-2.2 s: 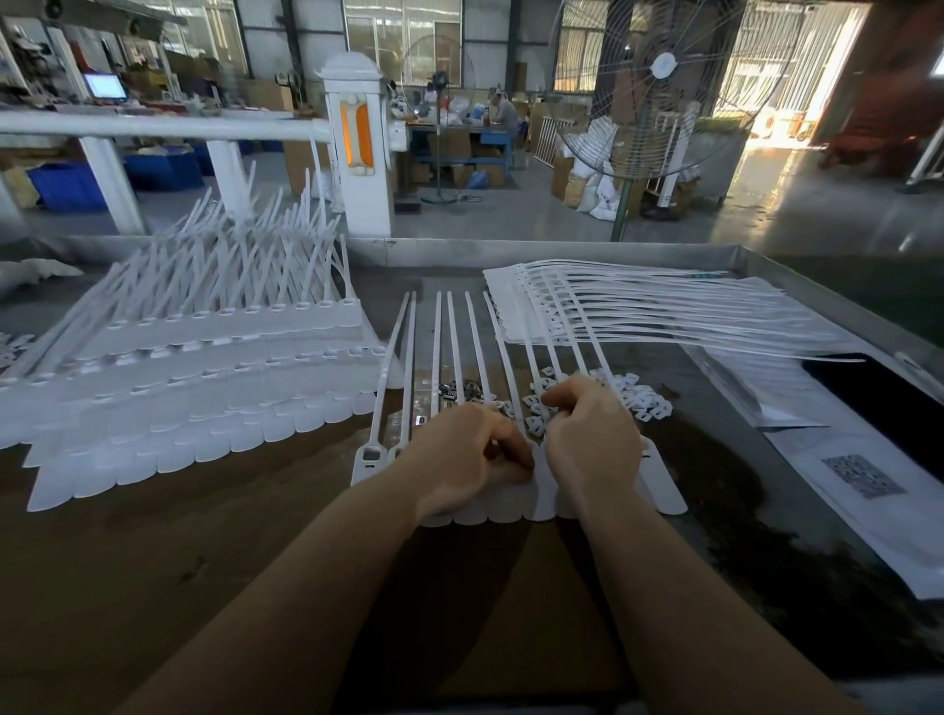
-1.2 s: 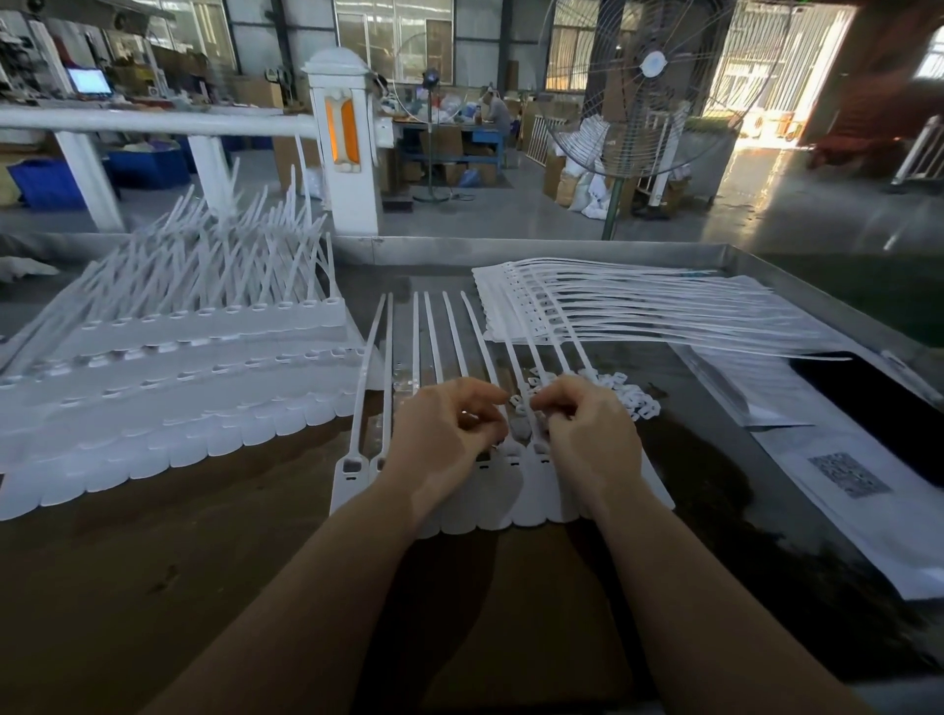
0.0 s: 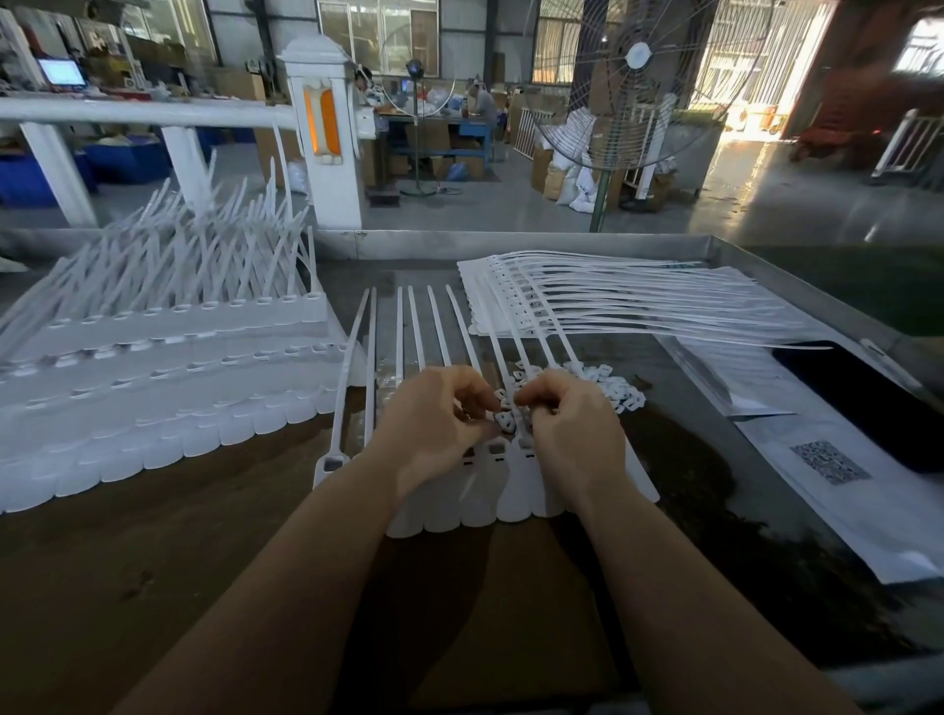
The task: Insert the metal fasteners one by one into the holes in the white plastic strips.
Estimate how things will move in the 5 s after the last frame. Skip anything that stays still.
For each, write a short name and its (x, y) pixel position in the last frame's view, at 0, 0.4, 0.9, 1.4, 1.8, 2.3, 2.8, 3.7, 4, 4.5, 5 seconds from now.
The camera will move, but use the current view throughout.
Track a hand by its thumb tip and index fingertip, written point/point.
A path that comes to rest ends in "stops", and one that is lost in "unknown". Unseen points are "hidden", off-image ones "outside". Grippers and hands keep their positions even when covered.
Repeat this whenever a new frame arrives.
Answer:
small metal fastener: hidden hidden hidden hidden hidden (420, 387) (480, 410) (497, 395) (527, 405) (519, 443) hidden
left hand: (506, 426)/(503, 407) (418, 389)/(415, 383) (408, 394)/(408, 385) (412, 396)/(412, 393) (412, 396)/(410, 381) (416, 381)/(423, 376) (479, 419)/(487, 410) (483, 424)/(484, 422) (477, 426)/(481, 418) (477, 423)/(481, 416) (481, 417)/(495, 406)
right hand: (538, 401)/(511, 395) (542, 401)/(513, 395) (541, 402)/(511, 397) (540, 399)/(512, 396) (540, 400)/(512, 396) (540, 398)/(513, 394) (487, 409)/(469, 397) (512, 390)/(493, 383) (525, 400)/(515, 396) (529, 431)/(511, 436) (509, 407)/(495, 404)

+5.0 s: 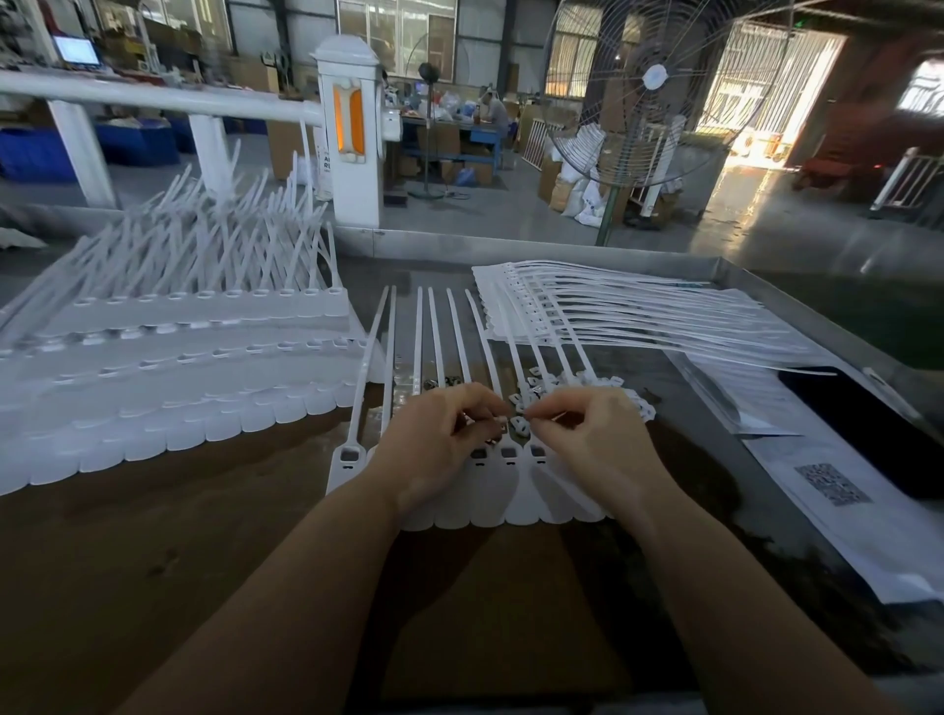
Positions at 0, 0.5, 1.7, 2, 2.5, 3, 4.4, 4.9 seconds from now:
small metal fastener: (506, 420) (513, 418) (572, 431) (566, 447) (566, 447) (566, 447) hidden hidden
left hand: (501, 420)/(516, 410) (513, 429)/(522, 403) (493, 410)/(504, 397) (440, 376)/(446, 365) (440, 390)/(443, 376) (430, 389)/(430, 377) (429, 402)/(433, 384) (432, 408)/(435, 384)
right hand: (530, 412)/(516, 408) (513, 412)/(506, 419) (572, 422)/(562, 420) (581, 407)/(558, 401) (599, 436)/(562, 440) (599, 424)/(566, 427) (549, 419)/(525, 423) (541, 425)/(519, 429)

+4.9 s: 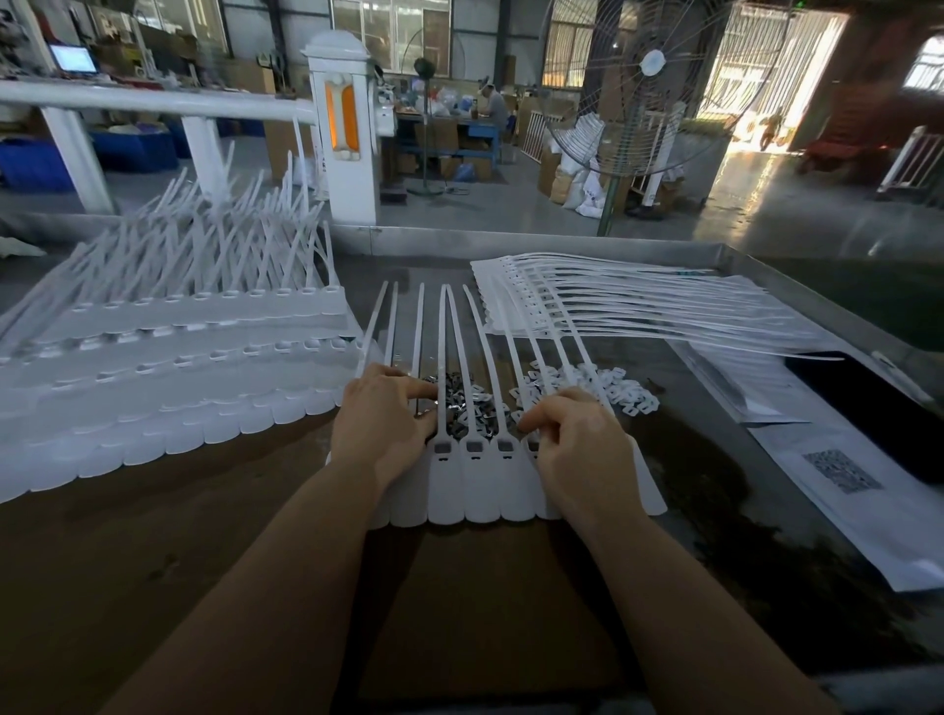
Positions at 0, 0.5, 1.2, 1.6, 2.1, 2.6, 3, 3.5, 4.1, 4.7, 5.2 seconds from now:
small metal fastener: hidden hidden hidden hidden hidden hidden (433, 378) (518, 402) (520, 404) (550, 400) (555, 405)
left hand: (432, 404)/(435, 380) (430, 403)/(433, 390) (430, 396)/(429, 382) (430, 396)/(433, 379) (432, 403)/(435, 388) (431, 407)/(434, 397) (429, 375)/(433, 368) (512, 415)/(524, 403) (513, 406)/(531, 381) (454, 403)/(460, 385) (451, 396)/(454, 392)
right hand: (542, 419)/(520, 423) (544, 417)/(519, 426) (545, 417)/(520, 425) (544, 419)/(519, 426) (547, 420)/(520, 430) (547, 422)/(519, 430) (545, 419)/(518, 426) (528, 401)/(507, 392) (520, 412)/(520, 388) (551, 400)/(547, 383) (558, 401)/(555, 390)

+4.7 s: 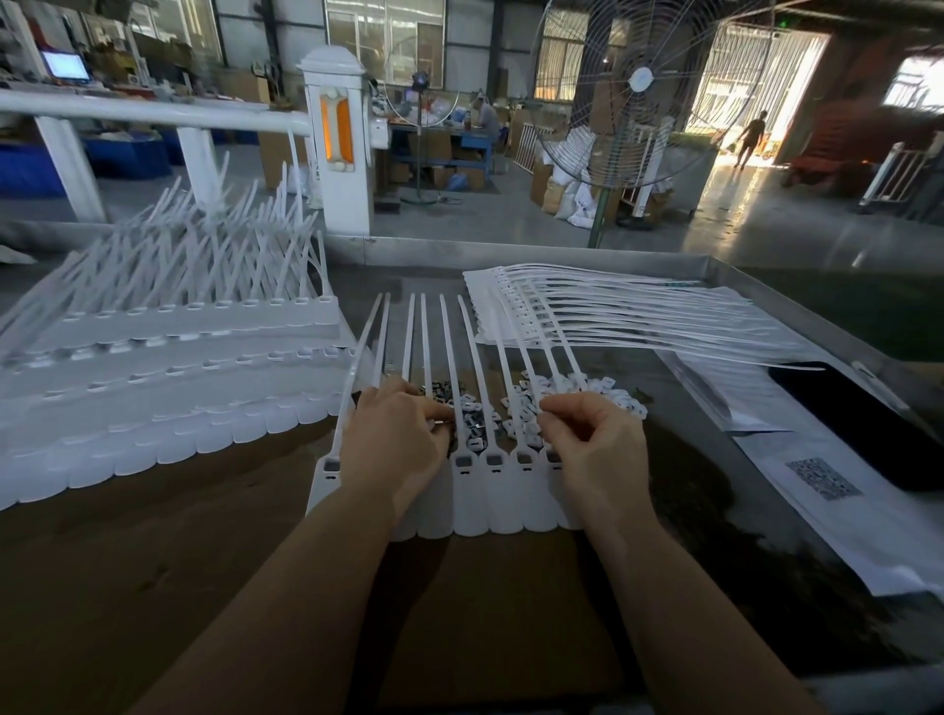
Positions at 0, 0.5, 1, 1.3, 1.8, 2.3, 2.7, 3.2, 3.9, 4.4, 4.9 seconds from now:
small metal fastener: (540, 410) (545, 414) (582, 430) (586, 447) (582, 455) hidden hidden hidden hidden hidden hidden
small metal fastener: hidden hidden (469, 406) (477, 410) (486, 421) (504, 418) (508, 422) (512, 418) (549, 404) (522, 406) (468, 395)
left hand: (446, 413)/(452, 395) (443, 406)/(446, 402) (469, 398)/(470, 392) (475, 404)/(477, 400) (482, 413)/(488, 404) (505, 422)/(514, 415) (508, 422)/(517, 414) (510, 426)/(513, 413) (445, 395)/(444, 395) (450, 394)/(453, 396) (457, 387)/(459, 392)
right hand: (541, 410)/(537, 393) (548, 411)/(545, 400) (582, 420)/(576, 426) (587, 430)/(582, 435) (578, 438)/(581, 436) (501, 424)/(484, 412) (509, 425)/(499, 418) (520, 408)/(509, 411) (551, 395)/(540, 406) (525, 394)/(517, 399) (475, 387)/(460, 386)

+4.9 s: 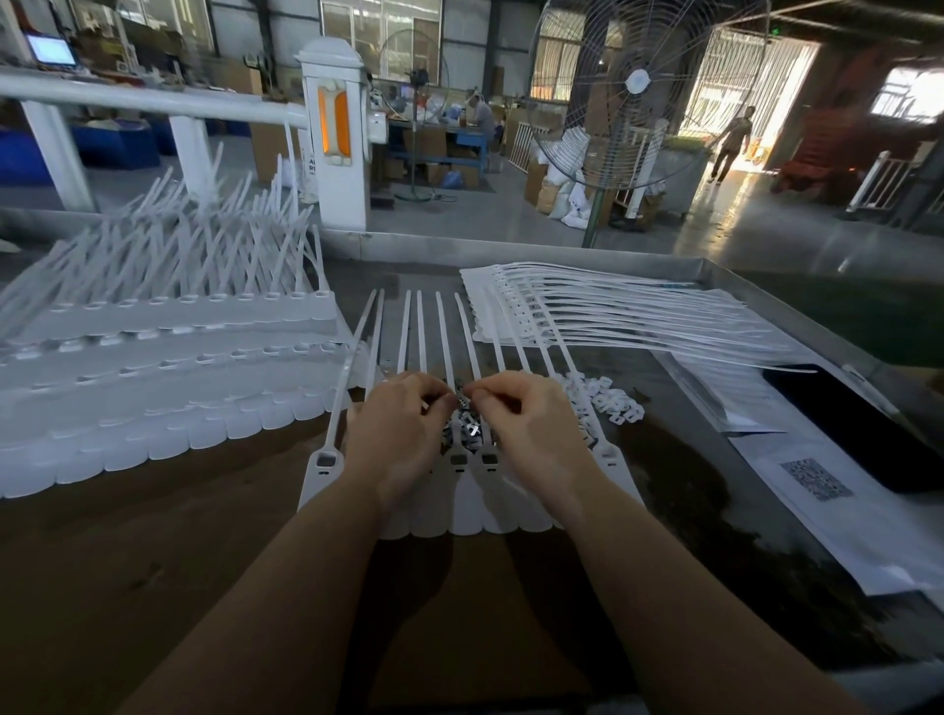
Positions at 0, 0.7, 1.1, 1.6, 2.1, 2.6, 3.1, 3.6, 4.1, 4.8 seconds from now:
small metal fastener: (466, 394) (504, 402) (495, 407) (515, 401) (625, 429) (622, 440) (618, 449) stops
left hand: (454, 385)/(456, 390) (490, 408)/(495, 402) (487, 405)/(493, 406) (494, 410)/(498, 408) (487, 434)/(489, 427) (485, 435)/(489, 426) (486, 435)/(490, 426) (485, 436)/(487, 429) (484, 436)/(489, 427) (484, 421)/(486, 420)
right hand: (473, 386)/(458, 385) (506, 401)/(495, 404) (498, 399)/(489, 401) (514, 401)/(503, 409) (625, 425)/(617, 437) (622, 430)/(618, 443) (609, 444)/(616, 450) (606, 455)/(606, 453) (618, 435)/(615, 441) (622, 424)/(612, 428)

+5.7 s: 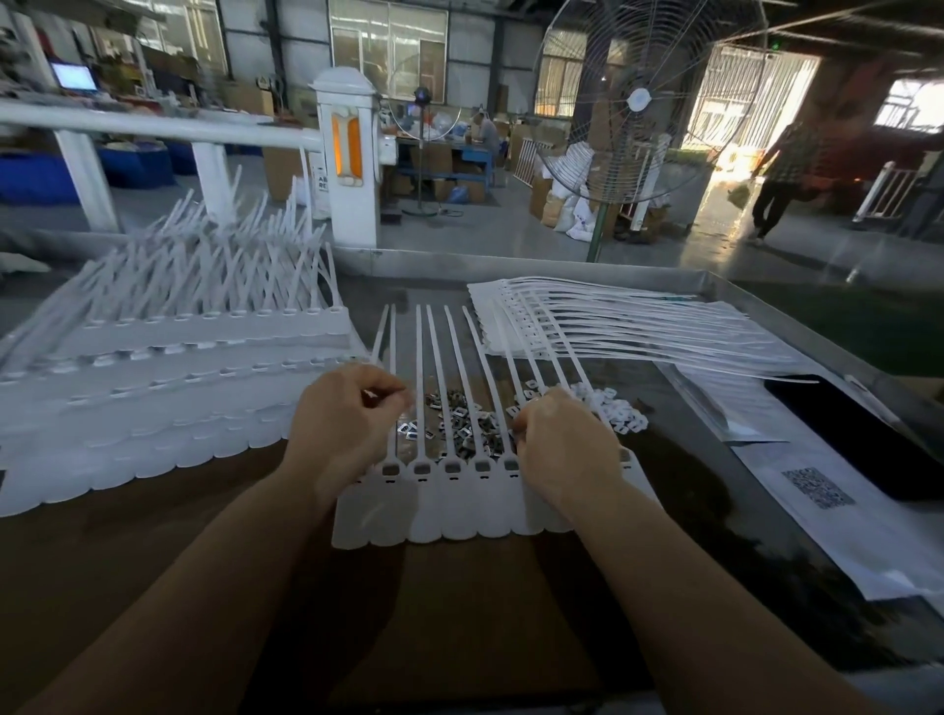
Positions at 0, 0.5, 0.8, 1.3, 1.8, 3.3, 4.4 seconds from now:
small metal fastener: (409, 394) (412, 418) (428, 432) (380, 426) (360, 431) (361, 466) hidden
left hand: (410, 384)/(412, 390) (407, 418)/(414, 411) (424, 433)/(431, 426) (376, 419)/(384, 423) (363, 429)/(366, 425) (363, 459)/(363, 459) (382, 423)/(366, 451)
right hand: (520, 427)/(514, 412) (479, 410)/(470, 404) (442, 431)/(435, 421) (441, 439)/(429, 431) (448, 442)/(433, 435) (442, 444)/(428, 440) (551, 427)/(535, 410)

